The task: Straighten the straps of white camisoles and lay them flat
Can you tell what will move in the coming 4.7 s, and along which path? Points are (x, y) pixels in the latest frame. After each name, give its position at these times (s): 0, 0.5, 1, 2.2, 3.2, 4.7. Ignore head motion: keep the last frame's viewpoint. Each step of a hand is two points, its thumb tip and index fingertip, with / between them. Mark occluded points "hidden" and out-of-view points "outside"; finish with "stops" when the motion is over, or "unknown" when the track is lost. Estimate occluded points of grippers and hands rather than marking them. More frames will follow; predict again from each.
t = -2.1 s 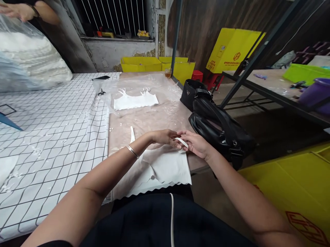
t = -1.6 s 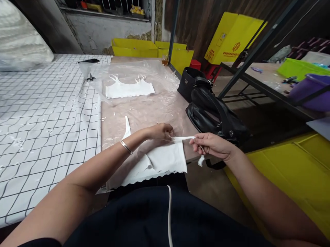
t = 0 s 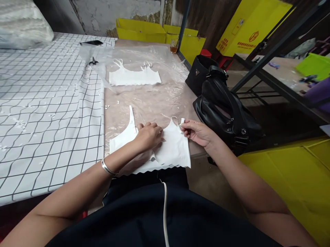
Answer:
left hand: (162, 139)/(160, 135) (164, 141)/(162, 136) (166, 139)/(165, 139) (165, 139)/(163, 139) (164, 140)/(161, 140) (119, 152)/(112, 157)
right hand: (181, 125)/(183, 125) (178, 125)/(180, 125) (167, 132)/(169, 131) (168, 136)/(173, 137) (164, 134)/(167, 135) (183, 123)/(193, 125)

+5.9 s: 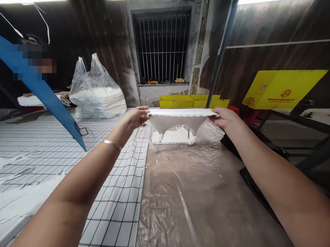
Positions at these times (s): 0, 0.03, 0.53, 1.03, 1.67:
white camisole: (180, 119) (179, 118) (175, 136) stops
left hand: (149, 115)/(149, 110) (149, 112)/(149, 107) (157, 141)/(158, 138) (156, 139)/(153, 138) (155, 139)/(152, 138)
right hand: (210, 115)/(213, 109) (207, 112)/(210, 106) (193, 139)/(195, 135) (188, 141)/(192, 139) (188, 138)/(189, 137)

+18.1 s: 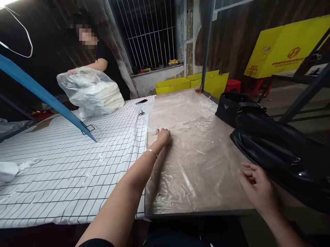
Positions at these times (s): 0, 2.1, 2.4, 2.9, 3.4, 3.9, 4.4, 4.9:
left hand: (169, 139)/(169, 139) (149, 183)/(148, 183) (150, 176)/(149, 178) (157, 196)/(154, 196) (130, 171)/(131, 173) (155, 141)/(153, 141) (166, 136)/(165, 137) (170, 135)/(172, 133)

